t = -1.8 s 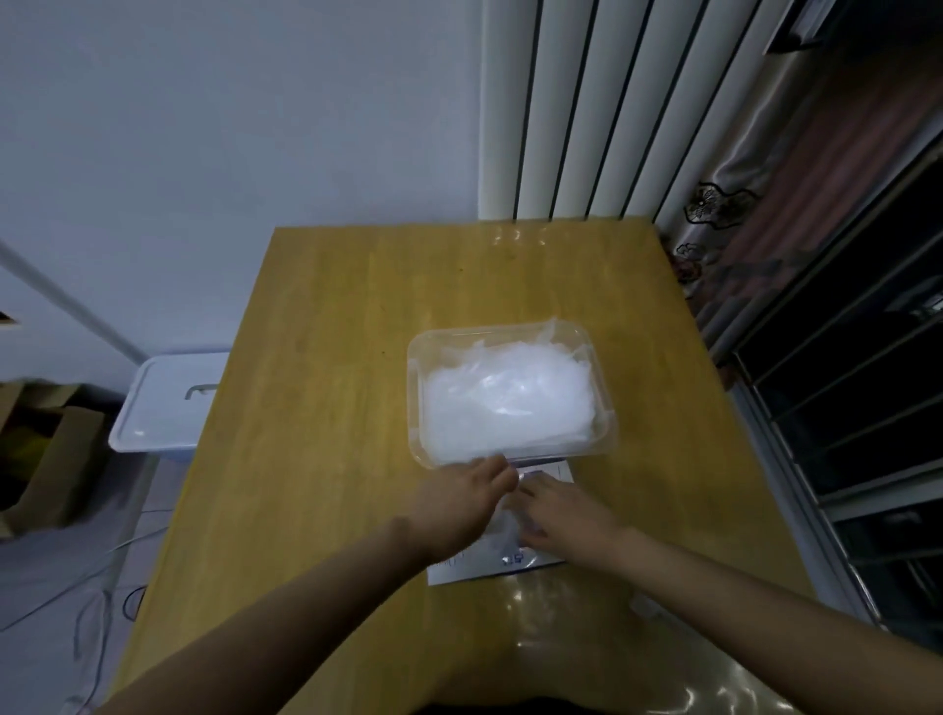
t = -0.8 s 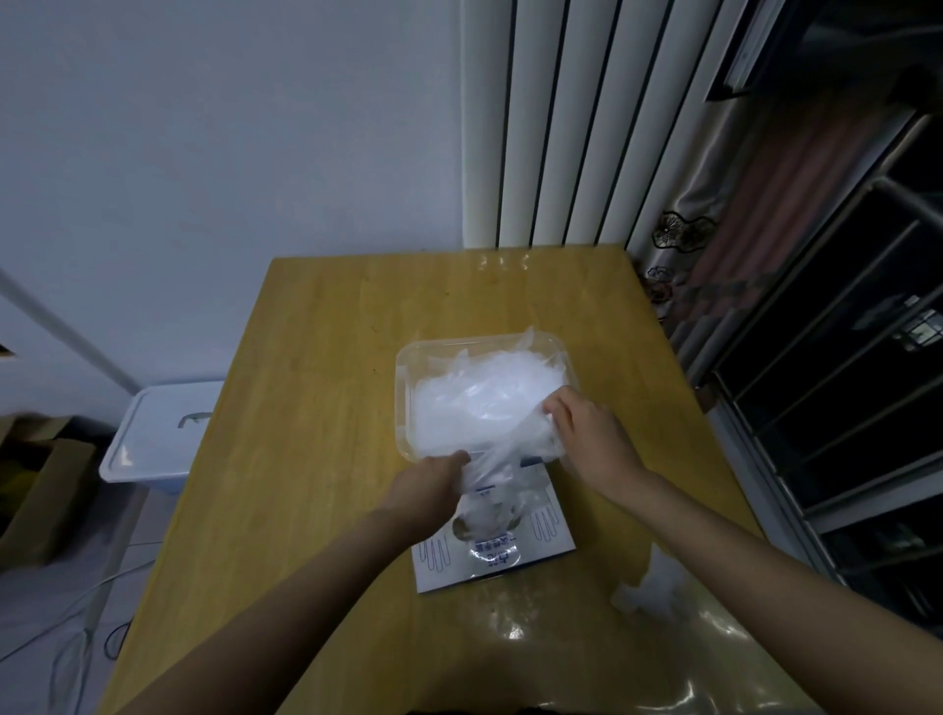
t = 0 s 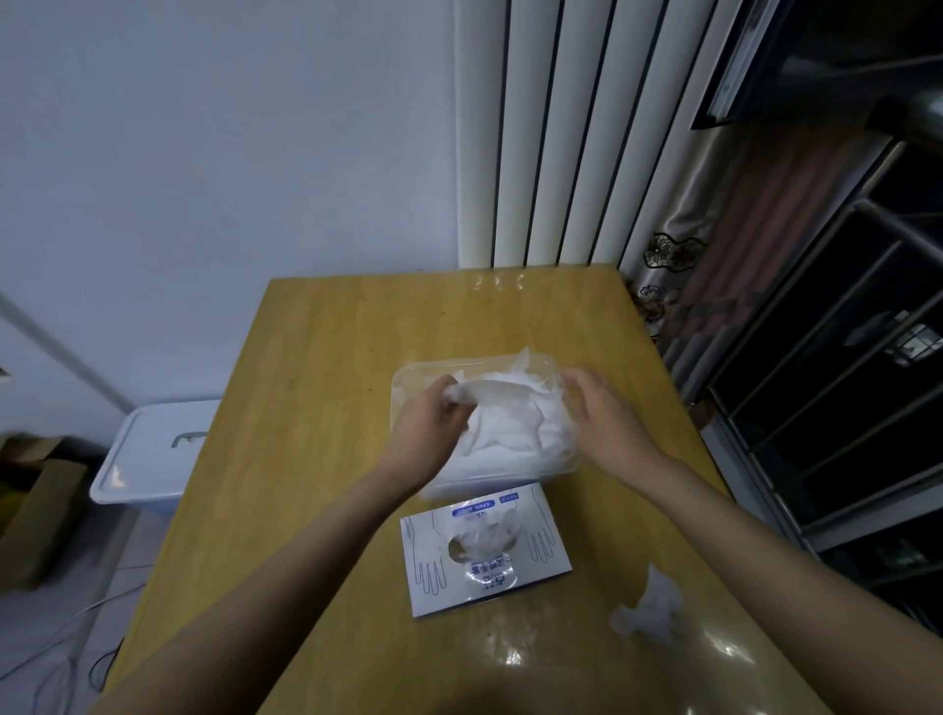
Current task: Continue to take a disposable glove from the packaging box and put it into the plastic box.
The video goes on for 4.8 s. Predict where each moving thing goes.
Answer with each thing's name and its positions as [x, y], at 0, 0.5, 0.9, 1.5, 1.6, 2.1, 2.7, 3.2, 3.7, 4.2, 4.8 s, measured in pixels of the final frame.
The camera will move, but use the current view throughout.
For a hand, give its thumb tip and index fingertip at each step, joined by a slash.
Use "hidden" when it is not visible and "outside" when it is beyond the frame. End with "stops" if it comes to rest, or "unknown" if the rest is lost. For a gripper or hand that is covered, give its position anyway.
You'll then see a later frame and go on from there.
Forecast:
clear disposable glove: [502, 416] [503, 438] [470, 365] [489, 394] [486, 409] [480, 421] hidden hidden hidden hidden hidden
clear disposable glove: hidden hidden hidden hidden hidden hidden [495, 531] [509, 503] [524, 451] [501, 442] [502, 446]
left hand: [468, 395]/[466, 413] [463, 420]/[455, 418] [426, 347]/[429, 342] [456, 417]/[470, 395] [458, 435]/[464, 414] [447, 441]/[457, 425] [485, 552]/[488, 513] [462, 528]/[461, 534] [469, 422]/[474, 444] [479, 428]/[469, 401] [472, 391]/[486, 393]
right hand: [573, 404]/[555, 376] [521, 385]/[509, 397] [510, 342]/[501, 343] [483, 397]/[467, 385] [490, 416]/[476, 392] [492, 423]/[483, 404] [507, 506]/[510, 512] [536, 460]/[529, 454] [575, 415]/[572, 435] [552, 431]/[543, 442] [515, 430]/[490, 418]

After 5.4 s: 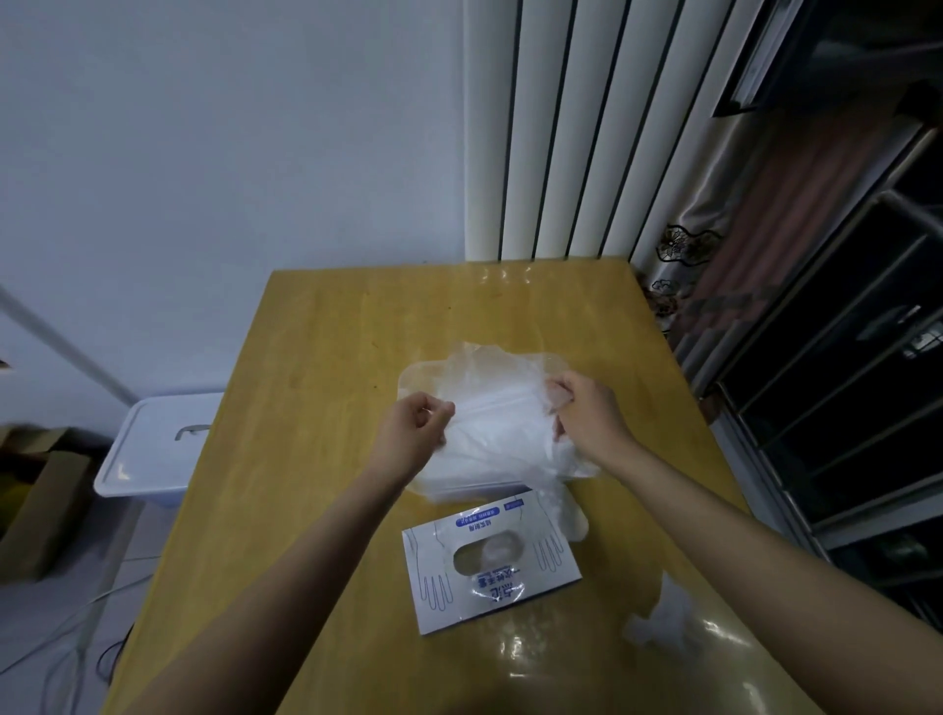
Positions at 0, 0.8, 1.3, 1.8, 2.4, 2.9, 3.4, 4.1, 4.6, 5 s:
clear disposable glove: hidden hidden hidden hidden hidden [487, 538] [512, 517] [543, 453] [535, 508] [505, 478]
left hand: [451, 402]/[448, 417] [423, 422]/[432, 403] [446, 466]/[465, 419] [456, 439]/[473, 416] [457, 615]/[481, 525] [477, 588]/[475, 521] [484, 578]/[476, 526] [484, 582]/[476, 526] [511, 459]/[521, 417] [488, 412]/[479, 419]
right hand: [556, 386]/[541, 390] [483, 402]/[469, 400] [515, 451]/[491, 404] [480, 443]/[473, 441] [497, 543]/[491, 541] [497, 532]/[489, 523] [530, 483]/[536, 498] [570, 406]/[564, 418] [525, 451]/[522, 473] [497, 469]/[502, 432]

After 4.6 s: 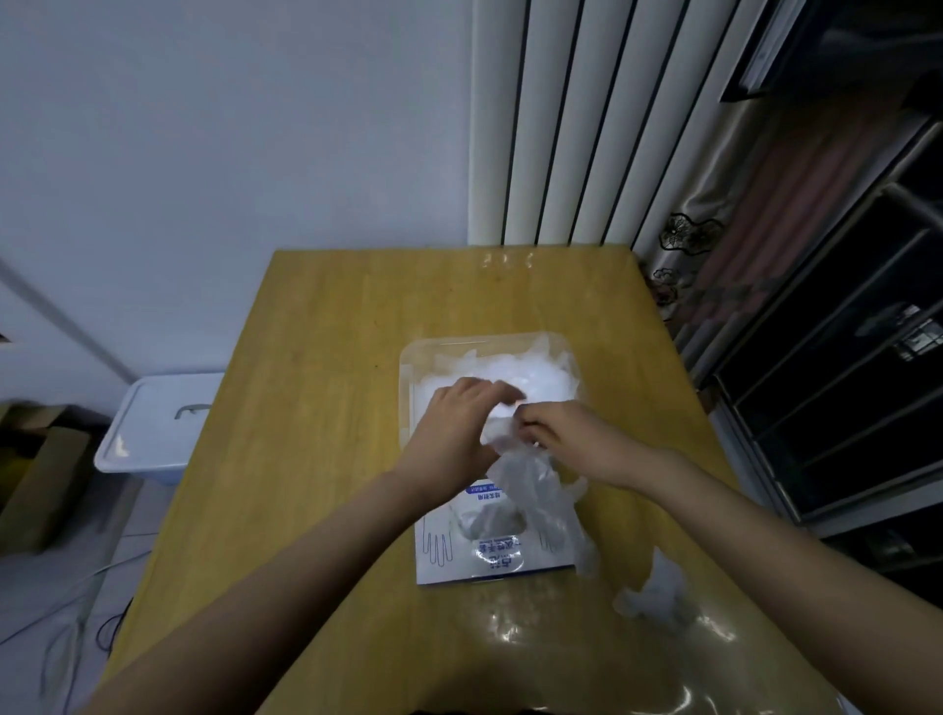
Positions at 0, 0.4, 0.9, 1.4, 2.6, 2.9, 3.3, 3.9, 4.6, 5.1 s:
clear disposable glove: [533, 479] [505, 450] [483, 382] [485, 309] [487, 402] [487, 404] hidden hidden hidden hidden
left hand: [511, 432]/[522, 391] [489, 386]/[481, 392] [437, 336]/[440, 348] [430, 279]/[425, 281] [451, 443]/[472, 407] [443, 444]/[467, 405] [464, 412]/[495, 382] [481, 552]/[480, 473] [486, 499]/[474, 511] [460, 510]/[467, 511]
right hand: [525, 425]/[522, 445] [497, 441]/[503, 406] [504, 374]/[512, 334] [554, 295]/[536, 287] [518, 428]/[494, 390] [512, 433]/[495, 398] [482, 446]/[478, 445] [502, 491]/[511, 512] [485, 501]/[482, 498] [529, 481]/[534, 496]

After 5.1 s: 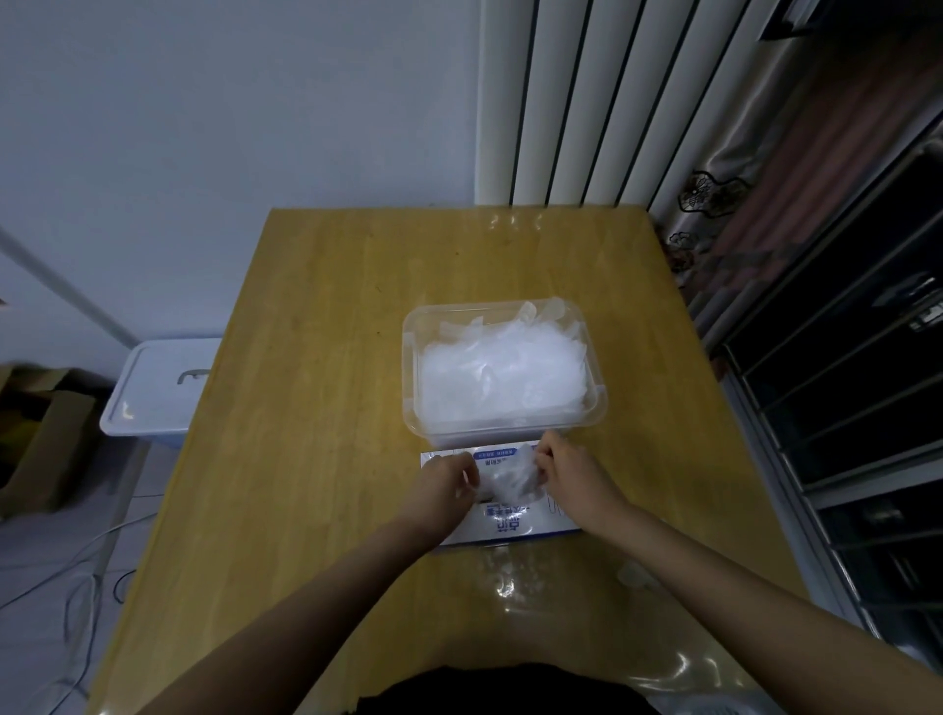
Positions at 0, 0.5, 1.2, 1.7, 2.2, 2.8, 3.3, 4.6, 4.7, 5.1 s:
clear disposable glove: [510, 478] [506, 479] [523, 471] [544, 406] [532, 395] [513, 358] [512, 317] [496, 373] stops
left hand: [465, 482]/[472, 483] [514, 478]/[511, 455] [484, 519]/[513, 497] [504, 506]/[497, 500] [518, 393]/[511, 399] [452, 364]/[455, 374] [483, 268]/[469, 276] [463, 411]/[475, 356] [459, 416]/[474, 364] [459, 400]/[469, 365]
right hand: [537, 454]/[542, 470] [513, 473]/[516, 484] [526, 465]/[530, 462] [584, 356]/[578, 373] [518, 375]/[526, 334] [562, 345]/[549, 354] [553, 287]/[549, 286] [511, 402]/[489, 351] [515, 400]/[489, 357] [521, 382]/[491, 365]

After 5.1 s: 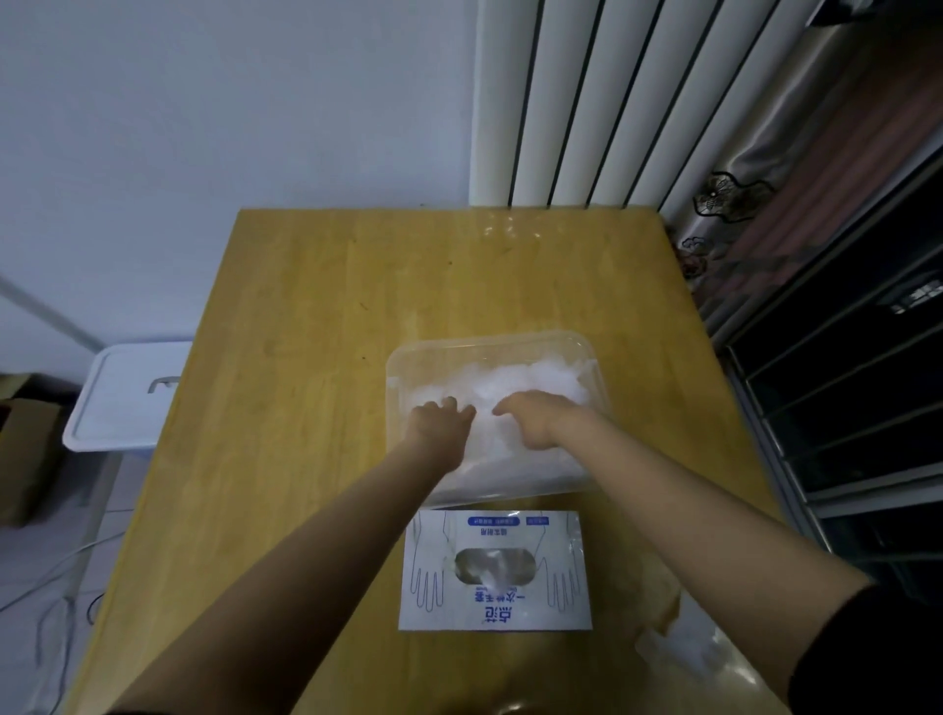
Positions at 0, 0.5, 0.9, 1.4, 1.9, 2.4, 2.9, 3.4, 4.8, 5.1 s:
white and blue glove packaging box: [495, 569] [495, 569] [496, 568] [494, 563] [497, 573] [494, 561] [501, 587] [497, 567] [513, 548] [513, 548]
clear disposable glove: hidden hidden [492, 566] [492, 561] [513, 546] [509, 544] [522, 557] [520, 550] [524, 407] [527, 324]
left hand: [455, 443]/[466, 400] [472, 483]/[489, 479] [483, 595]/[490, 523] [488, 557]/[482, 529] [492, 528]/[484, 543] [485, 552]/[486, 503] [541, 564]/[525, 536] [499, 553]/[489, 541] [467, 377]/[481, 385] [430, 303]/[437, 311]
right hand: [526, 425]/[491, 402] [490, 544]/[493, 531] [496, 561]/[494, 553] [512, 565]/[510, 544] [539, 532]/[541, 556] [526, 522]/[537, 546] [532, 541]/[540, 553] [544, 516]/[546, 539] [569, 400]/[574, 398] [610, 316]/[613, 321]

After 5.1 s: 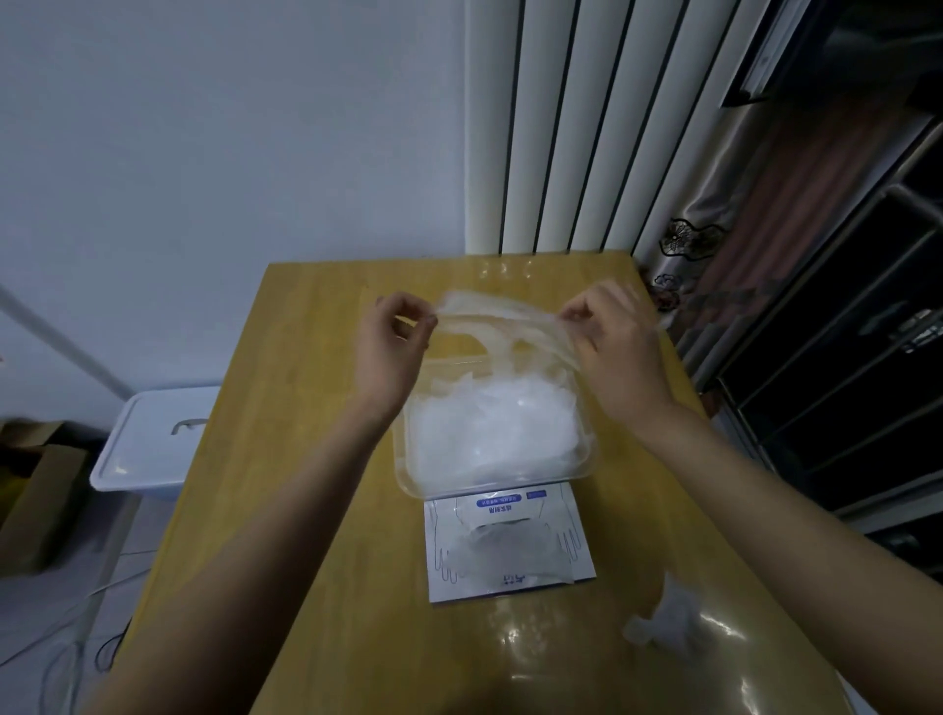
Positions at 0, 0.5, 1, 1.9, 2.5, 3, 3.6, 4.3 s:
clear disposable glove: [501, 327] [469, 400] [485, 418] hidden hidden hidden hidden hidden
clear disposable glove: [508, 553] [508, 553] [508, 553] [508, 553] [513, 553] [532, 437] [494, 444] [495, 400]
left hand: [427, 316]/[431, 320] [386, 391]/[414, 372] [463, 460]/[463, 402] [465, 425]/[473, 404] [488, 553]/[492, 523] [470, 542]/[482, 516] [483, 437]/[486, 443] [441, 419]/[418, 394]
right hand: [563, 318]/[565, 321] [526, 446]/[496, 442] [510, 453]/[480, 405] [484, 414]/[478, 406] [543, 525]/[515, 527] [564, 435]/[561, 461] [518, 423]/[509, 435] [545, 372]/[545, 381]

